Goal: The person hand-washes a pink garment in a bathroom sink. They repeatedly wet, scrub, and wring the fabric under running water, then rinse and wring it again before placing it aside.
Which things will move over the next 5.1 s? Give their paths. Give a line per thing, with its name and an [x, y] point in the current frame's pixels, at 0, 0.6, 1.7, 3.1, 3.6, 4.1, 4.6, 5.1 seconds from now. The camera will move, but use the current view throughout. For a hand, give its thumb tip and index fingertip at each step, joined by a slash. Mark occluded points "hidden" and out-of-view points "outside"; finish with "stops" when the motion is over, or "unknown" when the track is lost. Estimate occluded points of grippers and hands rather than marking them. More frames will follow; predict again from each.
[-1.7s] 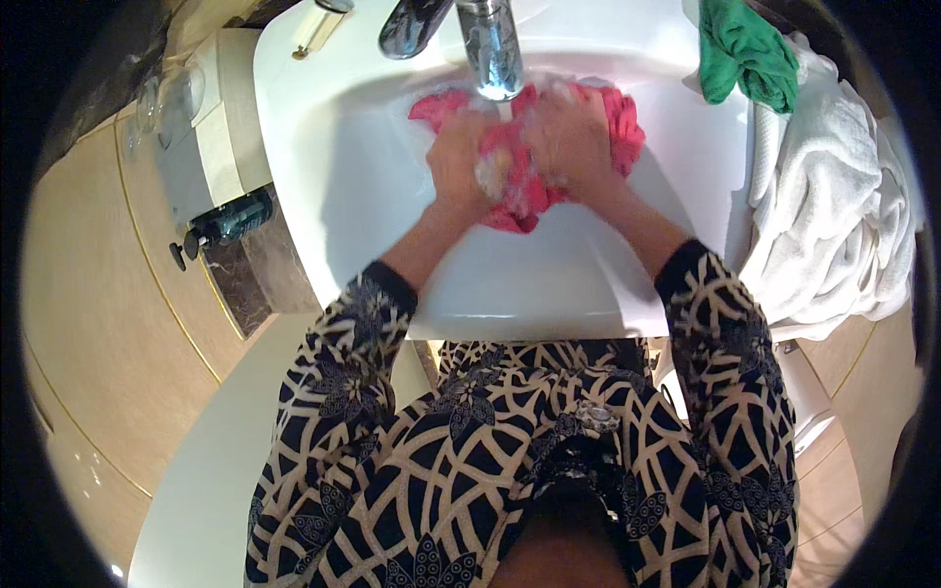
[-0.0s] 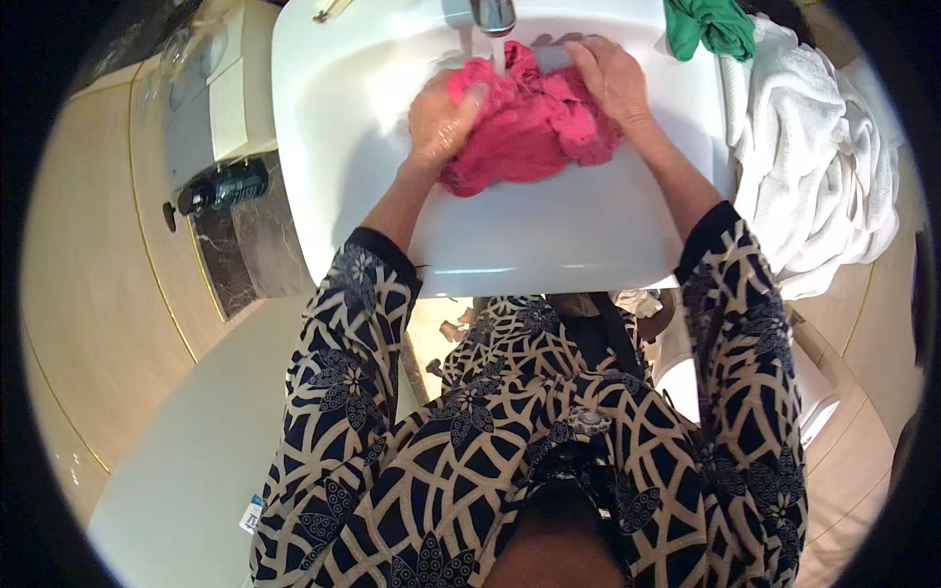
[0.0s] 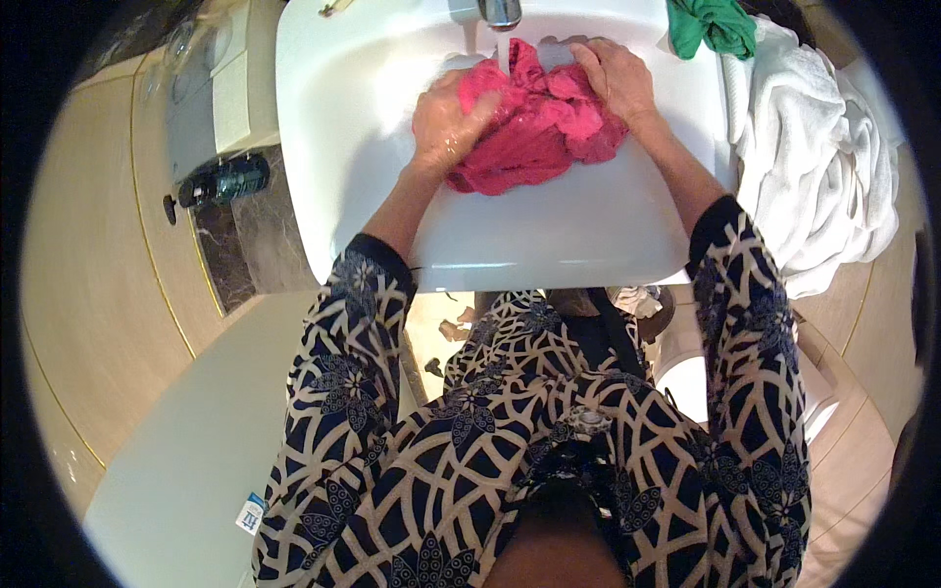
large pink garment: [535, 125] [528, 146] [522, 139] [513, 147] [525, 147] [531, 132] [525, 139] [531, 128]
left hand: [499, 99]/[482, 76] [525, 155]/[495, 110] [470, 124]/[461, 87] [488, 140]/[460, 89] [485, 94]/[474, 81] [452, 83]/[455, 67] [524, 160]/[490, 109] [493, 81]/[481, 76]
right hand: [557, 49]/[565, 45] [532, 164]/[528, 112] [484, 96]/[494, 68] [517, 167]/[518, 116] [519, 91]/[525, 83] [526, 52]/[533, 63] [526, 178]/[525, 113] [531, 66]/[534, 62]

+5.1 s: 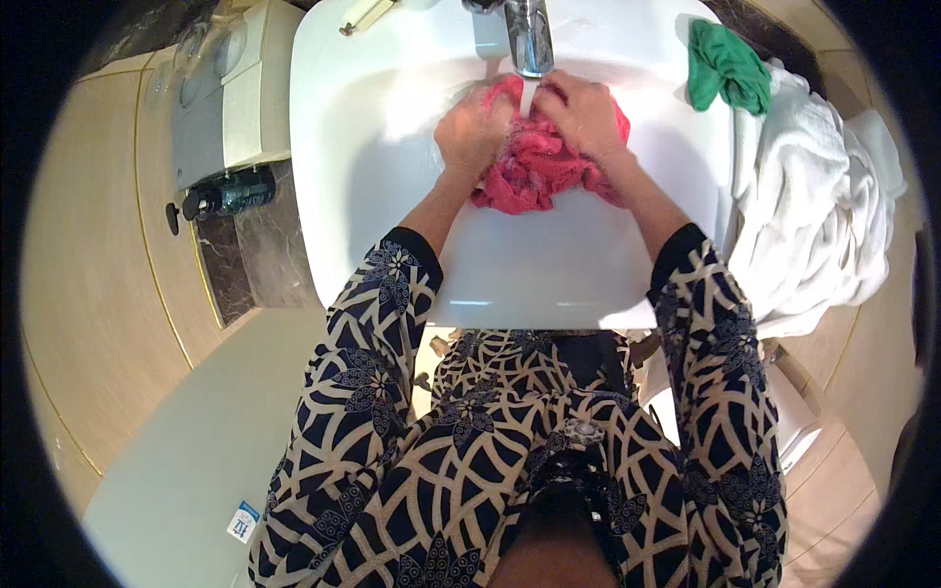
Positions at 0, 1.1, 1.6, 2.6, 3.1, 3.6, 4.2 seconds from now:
left hand: [508, 105]/[494, 98] [548, 156]/[530, 131] [525, 147]/[503, 130] [538, 113]/[516, 104] [481, 147]/[464, 116] [527, 201]/[515, 162] [517, 108]/[507, 94]
right hand: [546, 93]/[548, 87] [564, 149]/[579, 121] [579, 73]/[566, 77] [561, 105]/[563, 95] [494, 104]/[492, 93] [555, 218]/[547, 182] [577, 92]/[577, 87]

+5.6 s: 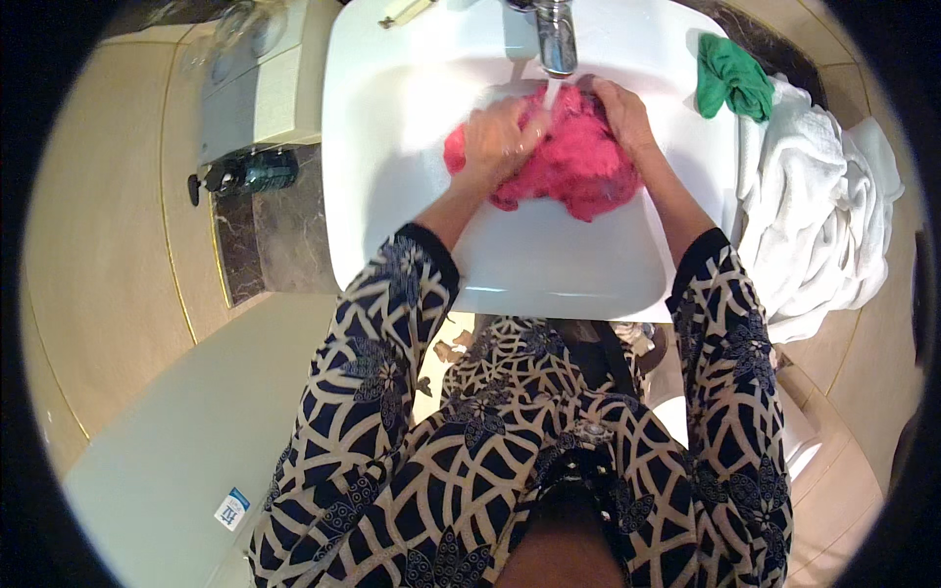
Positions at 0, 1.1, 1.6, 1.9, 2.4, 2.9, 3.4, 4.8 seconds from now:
large pink garment: [570, 159] [564, 165] [556, 163] [564, 163] [556, 168] [576, 152] [572, 147] [549, 162]
green cloth: [732, 79] [732, 79] [732, 79] [732, 79] [732, 79] [720, 81] [707, 169] [309, 196]
left hand: [548, 122]/[528, 114] [534, 121]/[521, 120] [500, 110]/[490, 96] [547, 175]/[530, 124] [531, 124]/[510, 113] [536, 117]/[514, 101] [545, 111]/[513, 105] [565, 106]/[535, 91]
right hand: [588, 83]/[582, 84] [566, 119]/[577, 119] [549, 113]/[553, 87] [555, 187]/[564, 135] [543, 127]/[554, 108] [724, 89]/[735, 65] [730, 132]/[717, 131] [541, 131]/[539, 109]

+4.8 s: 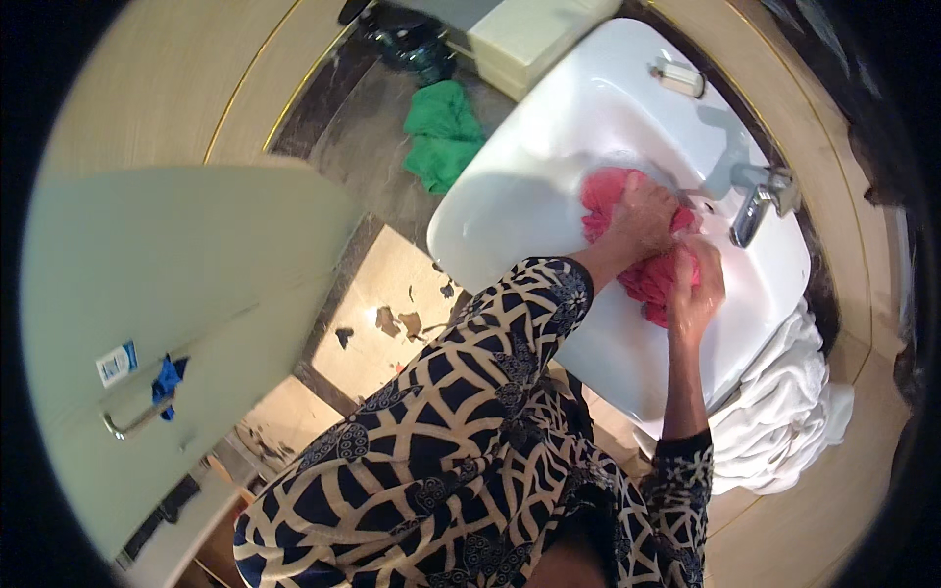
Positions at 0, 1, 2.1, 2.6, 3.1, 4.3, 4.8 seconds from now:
large pink garment: [651, 265] [658, 275] [645, 274] [627, 259] [657, 255] [657, 289] [631, 253]
left hand: [684, 233]/[672, 203] [652, 277]/[667, 250] [631, 244]/[650, 208] [635, 198]/[633, 186] [649, 158]/[653, 154] [649, 283]/[669, 247] [665, 197]/[643, 188]
right hand: [682, 249]/[688, 232] [649, 291]/[671, 272] [636, 285]/[661, 265] [667, 238]/[672, 242] [712, 266]/[700, 267] [646, 304]/[680, 286] [688, 232]/[686, 226]

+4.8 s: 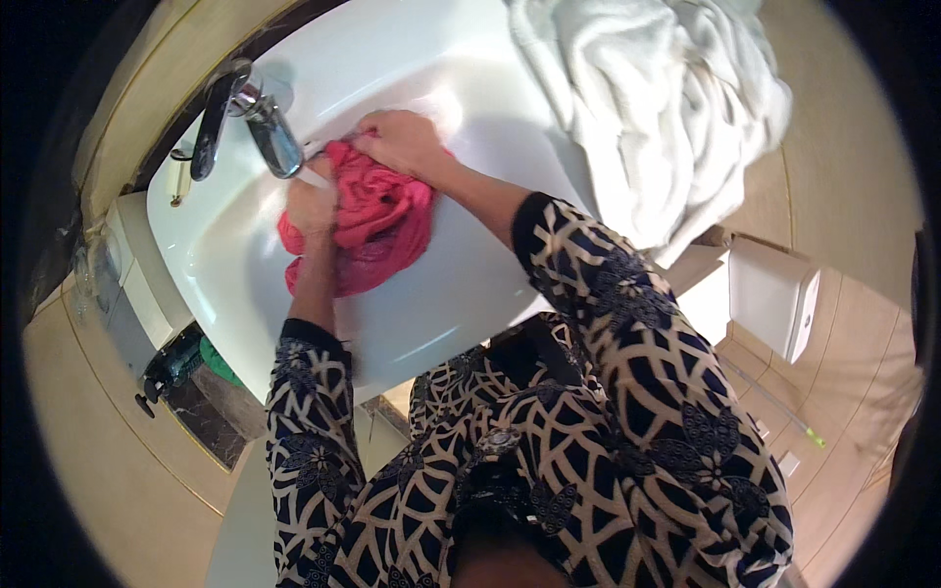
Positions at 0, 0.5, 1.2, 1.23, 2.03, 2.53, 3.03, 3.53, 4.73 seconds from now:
large pink garment: [370, 218] [365, 239] [369, 226] [369, 222] [380, 239] [380, 206] [468, 120] [569, 46] [450, 48]
small pink garment: hidden hidden hidden hidden hidden hidden [335, 232] [297, 247] [211, 325]
left hand: [322, 162]/[316, 177] [314, 222]/[282, 198] [304, 194]/[307, 192] [299, 187]/[307, 187] [359, 226]/[339, 209] [326, 164]/[325, 175] [383, 267]/[334, 215] [277, 277]/[261, 242] [193, 361]/[183, 326]
right hand: [356, 150]/[361, 140] [341, 225]/[347, 194] [336, 166]/[359, 162] [333, 162]/[357, 160] [384, 222]/[386, 206] [352, 129]/[362, 134] [479, 48]/[448, 60] outside [419, 200]/[412, 191]

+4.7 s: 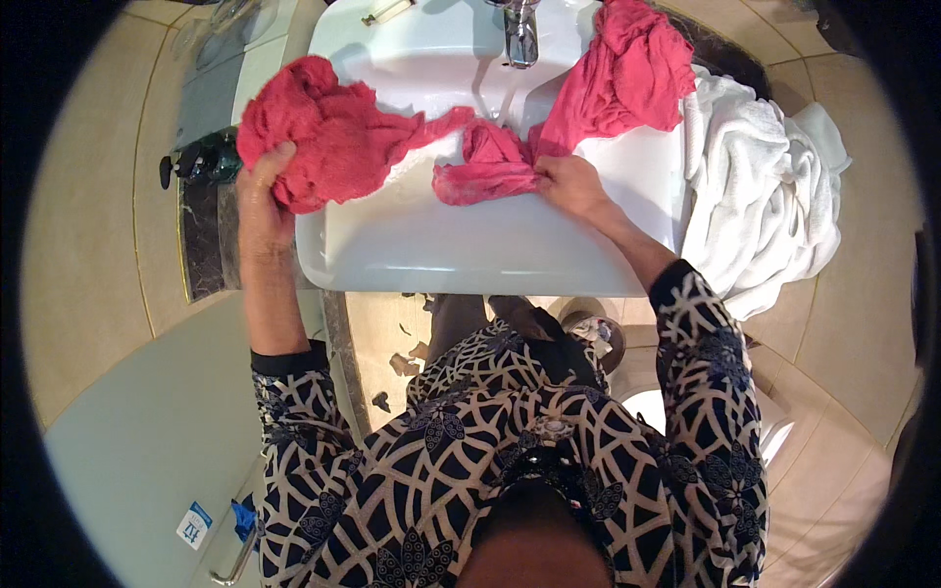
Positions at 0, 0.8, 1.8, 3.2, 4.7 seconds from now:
large pink garment: [617, 85] [618, 66] [625, 79] stops
small pink garment: [324, 135] [456, 151] [480, 153] [503, 164] [496, 138]
left hand: [284, 148]/[289, 120] [457, 194]/[430, 141] [450, 121]/[450, 123] [493, 154]/[483, 142] [463, 89]/[469, 103]
right hand: [542, 175]/[538, 166] [620, 35]/outside [503, 149]/[499, 131] [505, 167]/[507, 153] [521, 90]/[513, 95]

